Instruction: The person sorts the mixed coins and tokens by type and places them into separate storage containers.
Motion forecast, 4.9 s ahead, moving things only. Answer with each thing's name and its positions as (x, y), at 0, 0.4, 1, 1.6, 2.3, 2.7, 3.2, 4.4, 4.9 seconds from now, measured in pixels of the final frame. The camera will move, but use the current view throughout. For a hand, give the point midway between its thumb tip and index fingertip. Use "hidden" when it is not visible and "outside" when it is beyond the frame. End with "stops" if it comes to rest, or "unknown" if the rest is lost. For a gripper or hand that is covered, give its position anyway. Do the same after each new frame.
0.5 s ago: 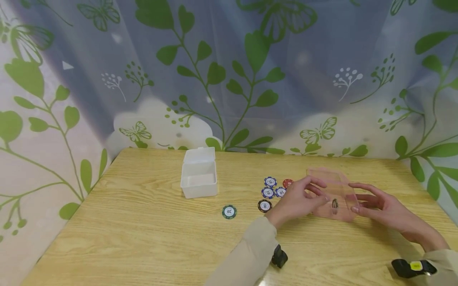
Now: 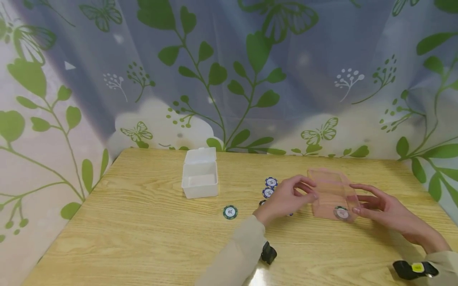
blue poker chip: hidden (287, 210) (287, 210) (287, 209) (287, 208) (286, 208) (286, 208) (292, 198) (300, 197)
left hand: (312, 188) (298, 186) (287, 200) (286, 206) (285, 206) (285, 207) (284, 207) (290, 197) (298, 196)

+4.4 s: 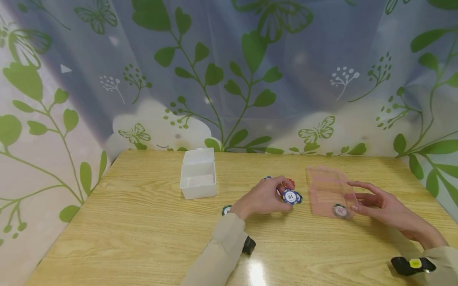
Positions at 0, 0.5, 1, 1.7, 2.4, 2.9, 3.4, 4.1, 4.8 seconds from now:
blue poker chip: (290, 197) (298, 196) (307, 196) (316, 193) (322, 197) stops
left hand: (288, 196) (296, 195) (305, 196) (313, 193) (316, 188) (302, 186) (293, 190) (293, 195) (292, 194)

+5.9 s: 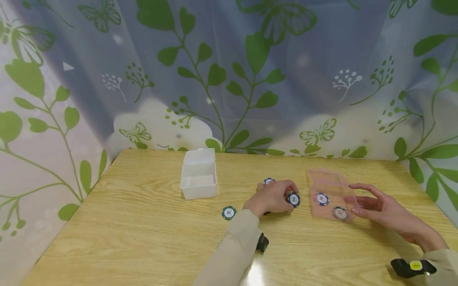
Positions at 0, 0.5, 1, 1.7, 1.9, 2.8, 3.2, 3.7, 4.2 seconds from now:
dark navy poker chip: (294, 199) (298, 193) (304, 189) (313, 190) (316, 190) (320, 192) (333, 200) stops
left hand: (292, 198) (295, 192) (301, 188) (311, 190) (314, 190) (321, 190) (319, 190) (304, 185) (294, 180)

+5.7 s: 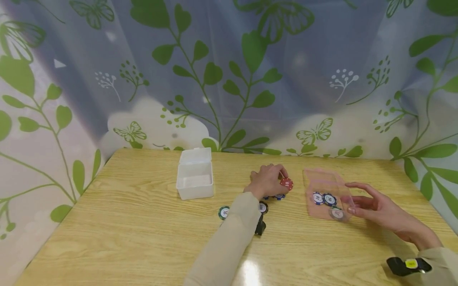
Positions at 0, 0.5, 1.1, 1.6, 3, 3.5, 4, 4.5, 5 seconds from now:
red poker chip: (287, 184) (286, 183) (284, 184) (285, 183) (286, 187) (285, 188) (287, 184) (293, 181) (298, 183)
left hand: (284, 182) (288, 181) (286, 183) (287, 183) (286, 187) (286, 188) (289, 183) (293, 180) (299, 182)

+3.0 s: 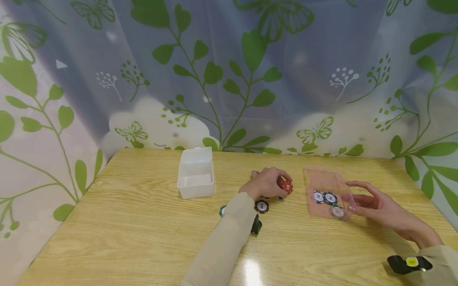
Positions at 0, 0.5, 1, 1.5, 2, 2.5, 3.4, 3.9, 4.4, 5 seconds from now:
red poker chip: (286, 186) (285, 187) (288, 183) (293, 180) (299, 182) (307, 183) (319, 187) (319, 187) (321, 209) (321, 209)
left hand: (286, 186) (287, 187) (289, 182) (294, 179) (299, 181) (307, 182) (317, 186) (317, 186) (314, 186) (301, 183)

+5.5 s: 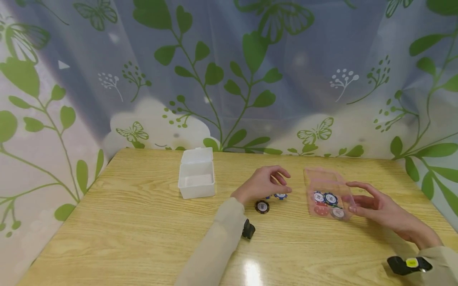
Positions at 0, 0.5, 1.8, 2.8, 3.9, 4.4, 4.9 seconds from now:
blue poker chip: (281, 195) (281, 195) (281, 193) (281, 192) (283, 191) (286, 189) (294, 188)
left hand: (288, 182) (282, 184) (280, 191) (281, 191) (282, 192) (287, 190) (292, 188)

